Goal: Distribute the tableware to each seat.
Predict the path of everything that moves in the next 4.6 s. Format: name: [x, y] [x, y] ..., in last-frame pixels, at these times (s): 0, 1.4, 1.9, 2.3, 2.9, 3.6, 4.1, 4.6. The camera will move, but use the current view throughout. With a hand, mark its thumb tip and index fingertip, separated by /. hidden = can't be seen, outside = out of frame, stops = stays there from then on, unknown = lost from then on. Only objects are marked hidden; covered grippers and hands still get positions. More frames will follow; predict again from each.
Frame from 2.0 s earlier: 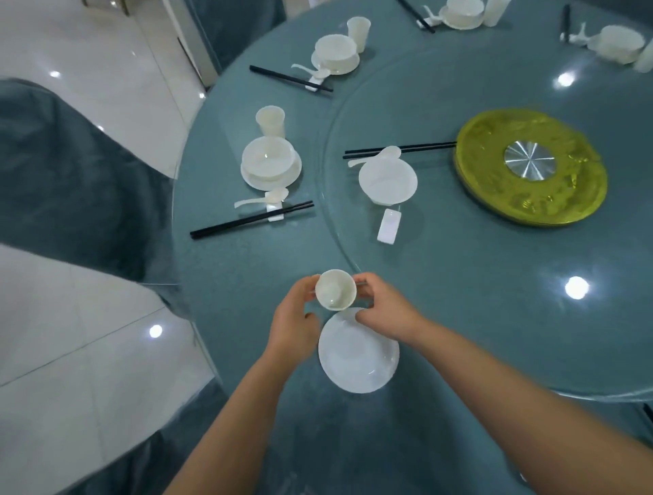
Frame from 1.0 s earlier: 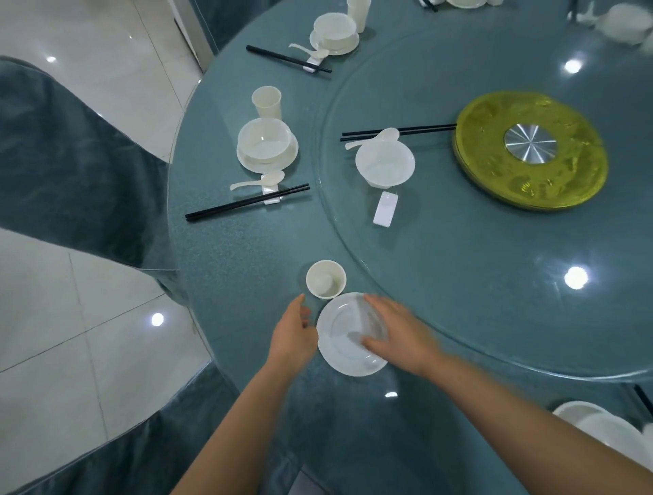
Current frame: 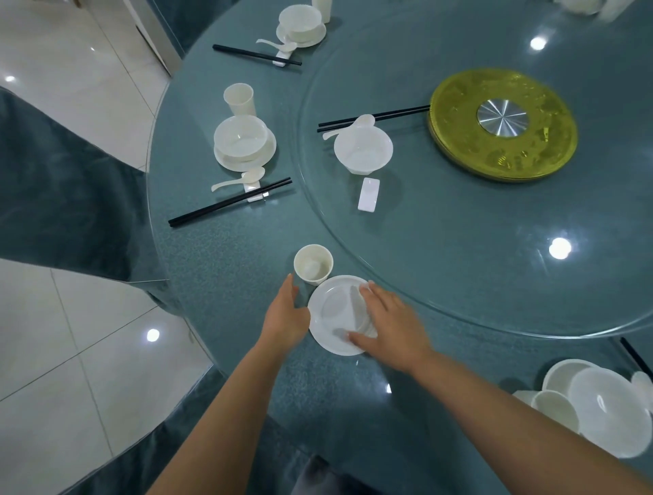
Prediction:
white bowl: [363, 149] [363, 149] [363, 149] [406, 199] [404, 229] [356, 307] [350, 309] [345, 312]
left hand: [302, 312]/[290, 275] [351, 238]/[335, 204] [382, 214]/[366, 202] [388, 214]/[387, 202] [383, 253]/[378, 233] [335, 331]/[332, 307] [331, 332]/[324, 307] [324, 334]/[317, 301]
right hand: [344, 329]/[362, 284] [441, 285]/[455, 262] [438, 235]/[450, 221] [430, 210]/[425, 211] [434, 235]/[428, 223] [388, 315]/[380, 298] [382, 314]/[376, 299] [379, 314]/[372, 302]

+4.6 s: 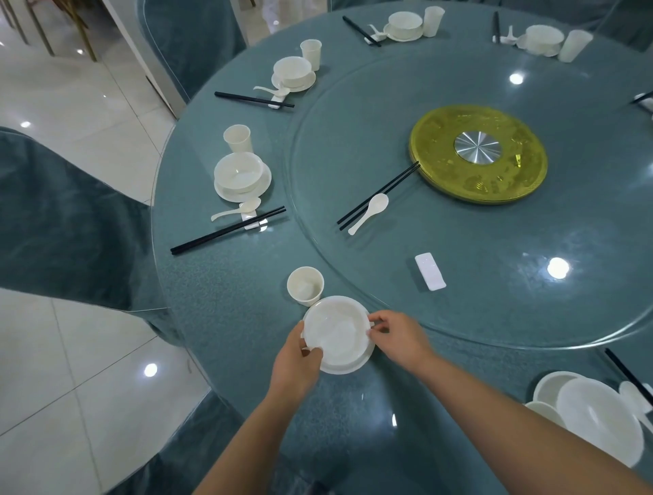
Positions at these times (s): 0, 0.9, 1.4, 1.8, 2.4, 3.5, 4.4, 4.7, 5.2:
white chopstick rest: [430, 272] [430, 272] [449, 270] [439, 278] [407, 310] [397, 361] stops
left hand: [317, 352]/[310, 320] [342, 311]/[338, 284] [380, 291]/[377, 267] [386, 300]/[385, 283] [396, 310]/[398, 312] [369, 347]/[372, 334] [375, 326]/[378, 309] [386, 297]/[381, 279] [374, 257]/[371, 247]
right hand: [370, 331]/[364, 320] [391, 314]/[397, 282] [440, 283]/[454, 275] [429, 295]/[438, 287] [394, 327]/[403, 305] [401, 365]/[397, 345] [418, 332]/[437, 295] [431, 333]/[442, 295] [440, 281]/[457, 252]

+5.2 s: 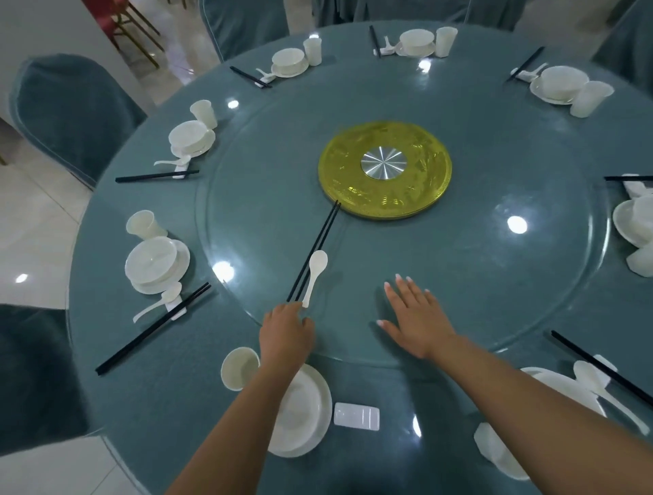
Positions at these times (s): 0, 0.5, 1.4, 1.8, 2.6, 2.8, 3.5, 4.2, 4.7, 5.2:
white soup spoon: [315, 275] [322, 268] [345, 360] [345, 431] [344, 430] [344, 429] [344, 431] stops
left hand: [304, 316]/[301, 304] [318, 284]/[310, 290] [338, 383]/[345, 401] [345, 454]/[351, 469] [343, 452]/[347, 458] [344, 451]/[348, 458] [340, 456]/[345, 465] [328, 405]/[335, 415] [305, 314]/[307, 318] [317, 288]/[302, 291]
right hand: [378, 317]/[387, 280] [380, 311]/[392, 292] [360, 384]/[351, 371] [370, 429]/[372, 405] [366, 429]/[367, 407] [365, 429]/[368, 409] [364, 430]/[365, 408] [367, 370]/[370, 331] [384, 344]/[388, 310] [396, 321]/[399, 291]

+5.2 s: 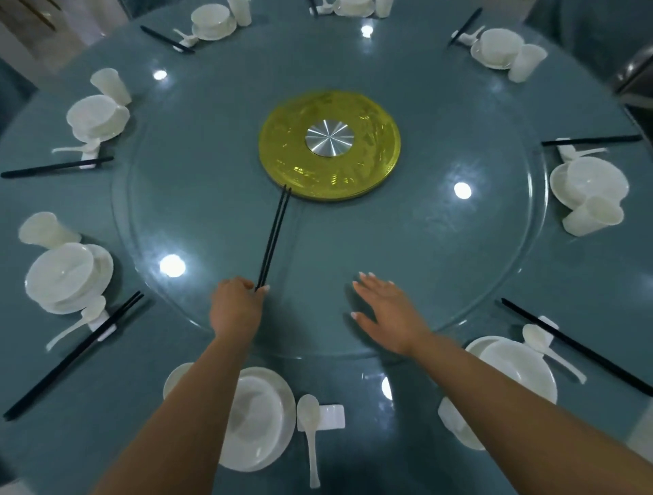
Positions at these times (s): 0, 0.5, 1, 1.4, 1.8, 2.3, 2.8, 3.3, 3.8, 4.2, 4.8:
pair of black chopsticks: [273, 239] [275, 247] [292, 273] [332, 320] [325, 355] [345, 433] [343, 465] [342, 465] [340, 471] [339, 475] [339, 482]
left hand: [267, 283]/[251, 288] [260, 301]/[258, 311] [304, 315]/[304, 323] [338, 388]/[347, 383] [336, 439]/[348, 436] [290, 462]/[298, 445] [276, 466]/[286, 449] [276, 461]/[286, 448] [280, 454]/[288, 442] stops
right hand: [353, 308]/[354, 275] [354, 313]/[355, 280] [337, 306]/[332, 320] [330, 320]/[320, 328] [316, 367]/[314, 369] [341, 445]/[349, 456] [334, 473]/[346, 482] [334, 469]/[346, 467] [333, 471]/[346, 481] [329, 470]/[346, 488] [332, 424]/[341, 411]

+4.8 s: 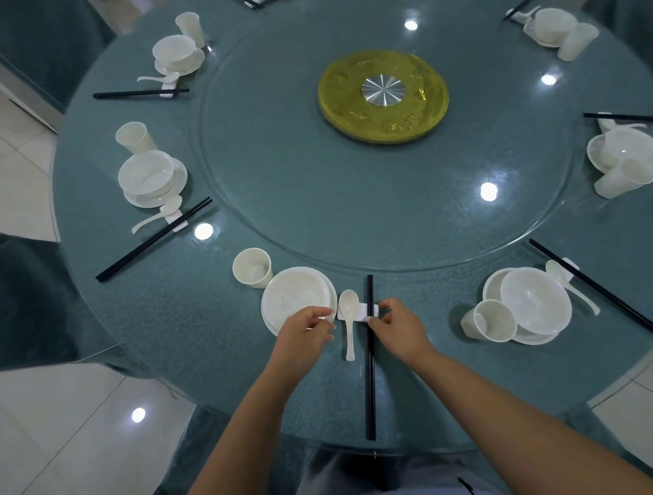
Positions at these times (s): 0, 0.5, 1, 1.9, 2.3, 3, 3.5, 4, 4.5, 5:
left hand: [329, 317]/[334, 311] [329, 317]/[335, 312] [333, 311]/[338, 305] [400, 285]/[404, 280] [432, 282]/[438, 278] [358, 316]/[361, 309] [280, 343]/[264, 331] [275, 330]/[269, 325] [269, 326]/[258, 326] [235, 305]/[224, 282]
right hand: [369, 315]/[376, 309] [367, 314]/[376, 307] [370, 316]/[377, 308] [421, 297]/[424, 284] [454, 288]/[454, 273] [411, 307]/[409, 292] [343, 299]/[339, 279] [326, 279]/[331, 290] [317, 283]/[319, 296] [284, 259]/[275, 241]

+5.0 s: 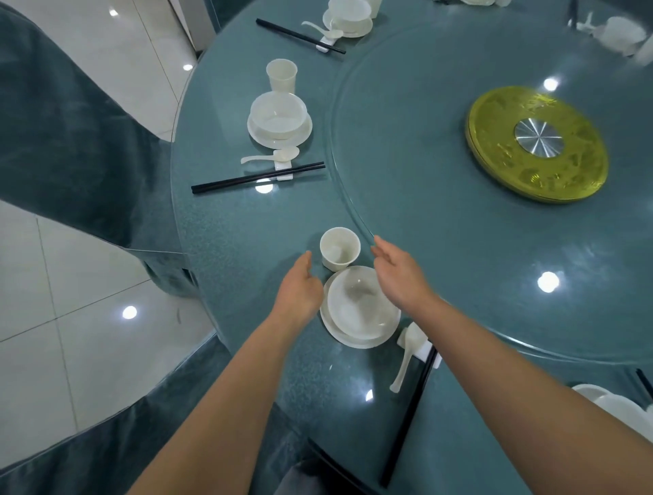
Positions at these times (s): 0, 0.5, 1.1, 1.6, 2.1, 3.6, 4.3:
white chopstick rest: [419, 347] [419, 347] [419, 347] [419, 347] [421, 349] [420, 346] [442, 358]
left hand: [310, 281]/[307, 252] [321, 278]/[336, 248] [306, 303]/[295, 279] [317, 334]/[296, 300] [325, 338]/[297, 301] [326, 339]/[300, 303] [523, 393]/[505, 339]
right hand: [379, 261]/[375, 238] [358, 270]/[350, 239] [410, 276]/[406, 263] [454, 363]/[456, 341] [438, 375]/[445, 350] [442, 372]/[444, 339] [588, 445]/[589, 413]

